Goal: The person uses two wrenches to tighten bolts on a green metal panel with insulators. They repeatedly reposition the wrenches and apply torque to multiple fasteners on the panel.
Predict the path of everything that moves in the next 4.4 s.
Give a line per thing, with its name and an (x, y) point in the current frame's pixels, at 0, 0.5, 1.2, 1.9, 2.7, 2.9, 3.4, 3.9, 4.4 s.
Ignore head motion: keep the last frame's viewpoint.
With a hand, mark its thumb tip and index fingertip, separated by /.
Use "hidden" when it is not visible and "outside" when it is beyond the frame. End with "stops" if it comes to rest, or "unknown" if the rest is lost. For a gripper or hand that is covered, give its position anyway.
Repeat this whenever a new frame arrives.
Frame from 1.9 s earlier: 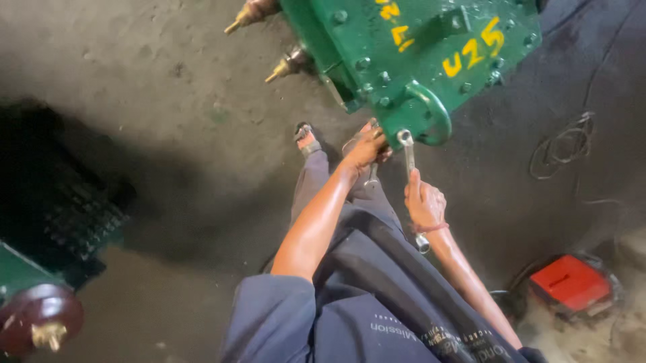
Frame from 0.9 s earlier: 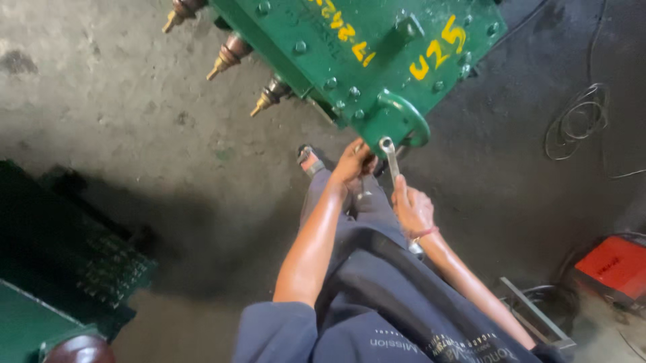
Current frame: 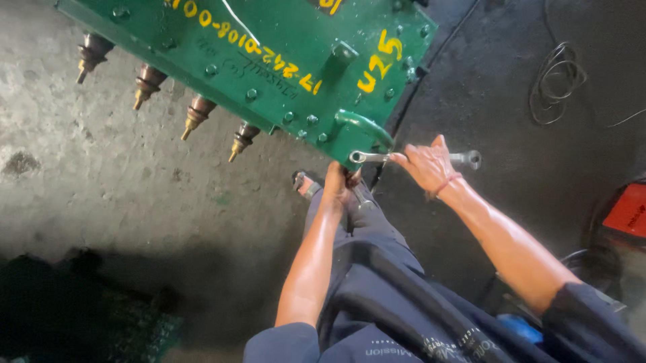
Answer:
long silver ring wrench: (416, 158) (411, 209) (416, 234) (391, 280) (420, 265) (422, 270) (433, 276) (432, 275) (431, 264)
silver open-ended wrench: (359, 192) (345, 246) (354, 247) (360, 264) (360, 271) (368, 275) (378, 284) (379, 282) (381, 275)
left hand: (345, 152)/(353, 164) (343, 198)/(350, 208) (362, 205)/(368, 218) (352, 226)/(359, 236) (362, 233)/(365, 242) (365, 235)/(372, 242) (373, 244)/(382, 252) (375, 242)/(383, 244) (368, 241)/(377, 240)
right hand: (397, 162)/(415, 166) (395, 209)/(412, 210) (403, 227)/(412, 233) (386, 267)/(391, 280) (406, 261)/(415, 265) (408, 266)/(412, 263) (422, 272)/(430, 275) (422, 268)/(432, 276) (418, 261)/(428, 266)

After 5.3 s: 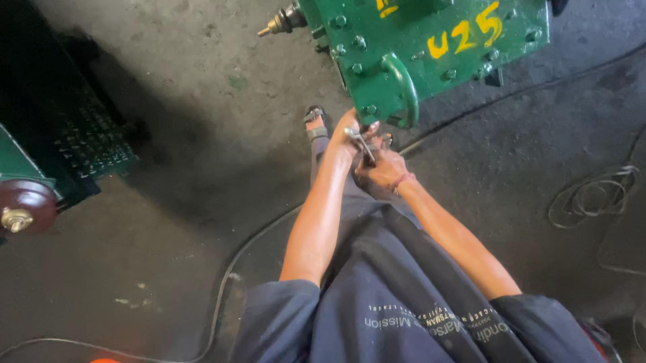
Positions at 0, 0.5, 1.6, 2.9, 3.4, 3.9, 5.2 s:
long silver ring wrench: (380, 159) (450, 214) (504, 141) (532, 121) (485, 101) (471, 46) (471, 65)
silver open-ended wrench: (363, 147) (437, 187) (448, 113) (435, 130) (419, 146) (426, 133) (425, 139)
left hand: (366, 106)/(371, 116) (311, 57)/(305, 51) (455, 108)/(449, 93) (408, 122)/(412, 109) (403, 116)/(400, 111) (405, 120)/(406, 120) (385, 126)/(388, 118)
right hand: (354, 172)/(365, 163) (432, 209)/(441, 216) (469, 150)/(472, 140) (508, 118)/(518, 121) (463, 111)/(486, 110) (470, 57)/(511, 22) (454, 82)/(483, 59)

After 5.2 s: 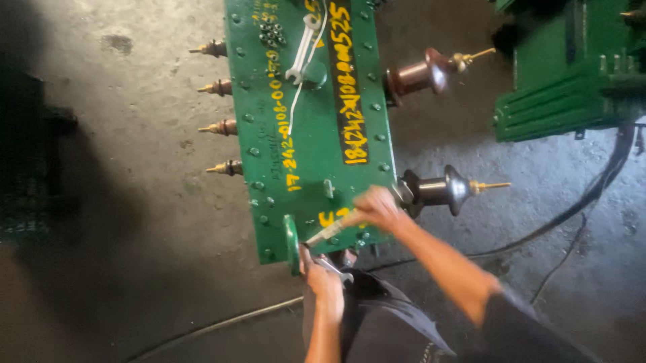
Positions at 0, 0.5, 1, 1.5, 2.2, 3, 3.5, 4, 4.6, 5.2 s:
long silver ring wrench: (353, 217) (352, 202) (369, 199) (372, 212) (363, 219) (378, 229) (382, 200) (382, 187) (399, 226) (399, 200)
silver open-ended wrench: (329, 266) (335, 259) (344, 251) (347, 253) (345, 265) (346, 250) (350, 243) (364, 239) (365, 227) (371, 224)
left hand: (298, 247)/(304, 241) (309, 241)/(315, 235) (319, 230)/(324, 229) (321, 236)/(328, 239) (317, 248)/(326, 251) (310, 235)/(317, 232) (317, 225)/(329, 226) (342, 226)/(339, 220) (352, 215)/(354, 214) (345, 210)/(347, 207)
right hand: (341, 225)/(362, 215) (350, 226)/(371, 205) (362, 210)/(378, 198) (370, 224)/(372, 219) (356, 223)/(346, 226) (351, 228)/(374, 229) (357, 218)/(379, 213) (371, 204)/(384, 195) (388, 222)/(399, 228) (388, 203)/(383, 204)

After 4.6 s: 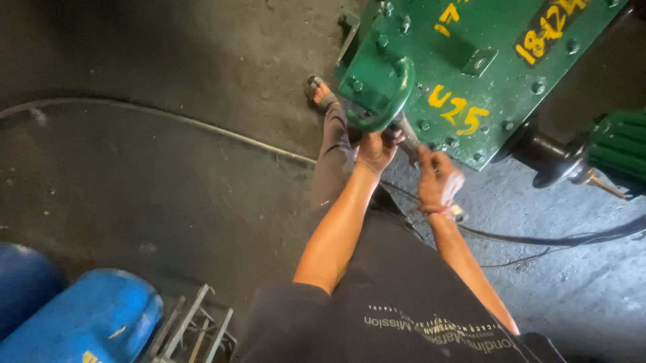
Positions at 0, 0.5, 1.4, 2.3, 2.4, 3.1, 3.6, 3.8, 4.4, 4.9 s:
long silver ring wrench: (426, 163) (458, 138) (422, 135) (426, 135) (429, 138) (448, 142) (454, 139) (452, 138) (446, 143) (451, 144)
silver open-ended wrench: (389, 139) (399, 141) (358, 113) (366, 122) (366, 120) (385, 130) (389, 127) (390, 129) outside outside
left hand: (386, 118)/(388, 118) (384, 106)/(389, 105) (353, 91)/(363, 87) (361, 92)/(369, 94) (359, 103)/(369, 101) (386, 104)/(389, 99) (379, 103)/(386, 99) (381, 103)/(389, 97) outside outside
right hand: (420, 152)/(423, 165) (442, 133)/(437, 129) (411, 122)/(421, 134) (413, 125)/(423, 139) (417, 125)/(427, 139) (435, 131)/(438, 137) (438, 126)/(450, 142) (440, 126)/(446, 138) (438, 136)/(431, 138) (444, 142)/(431, 134)

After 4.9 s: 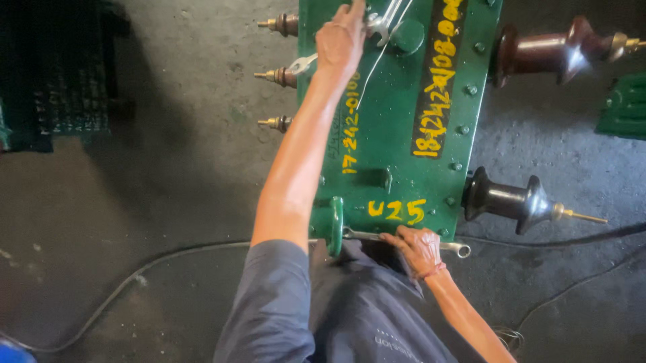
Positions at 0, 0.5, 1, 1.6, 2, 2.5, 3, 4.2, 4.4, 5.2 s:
long silver ring wrench: (404, 241) (444, 258) (489, 271) (435, 264) (446, 236) (446, 235) (447, 239) (424, 190) (445, 236) (443, 193)
silver open-ended wrench: (333, 47) (347, 288) (395, 249) (402, 249) (397, 256) (399, 263) (397, 258) (391, 253) (391, 252) (398, 248)
left hand: (362, 24)/(359, 6) (343, 261)/(357, 259) (382, 226)/(382, 217) (382, 228)/(385, 220) (385, 225)/(392, 227) (383, 222)/(382, 225) (376, 219)/(379, 226) (366, 219)/(379, 228) (367, 218)/(379, 227) (376, 213)/(379, 221)
right hand: (397, 242)/(384, 239) (435, 252)/(440, 256) (475, 261)/(485, 271) (424, 259)/(434, 268) (428, 239)/(446, 242) (434, 240)/(460, 246) (440, 230)/(463, 234) (421, 203)/(450, 196) (433, 237)/(458, 236) (431, 214)/(454, 199)

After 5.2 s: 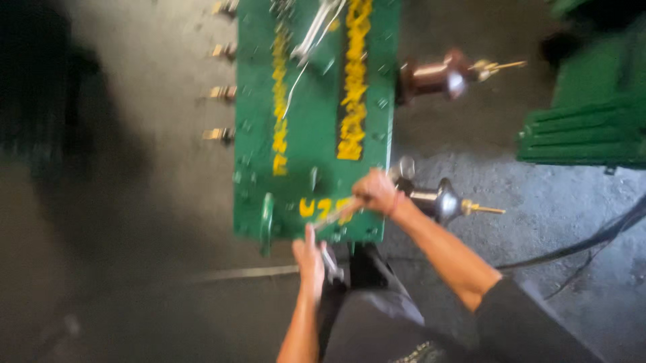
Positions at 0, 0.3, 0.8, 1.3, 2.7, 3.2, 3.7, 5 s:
long silver ring wrench: (357, 200) (366, 258) (372, 252) (374, 240) (306, 197) (319, 193) (323, 191) (307, 198)
silver open-ended wrench: (328, 261) (335, 261) (335, 261) (335, 254) (339, 253) (355, 256) (344, 244) hidden
left hand: (306, 226)/(310, 236) (319, 225)/(324, 231) (323, 223)/(326, 223) (327, 217)/(326, 217) (324, 225)/(333, 214) (332, 220)/(337, 215) (333, 221)/(337, 219) (327, 221)/(331, 214)
right hand: (348, 219)/(368, 206) (360, 256)/(365, 256) (365, 246)/(371, 244) (363, 236)/(378, 232) (295, 197)/(304, 197) (307, 191)/(317, 192) (312, 189)/(322, 191) (299, 199)/(308, 199)

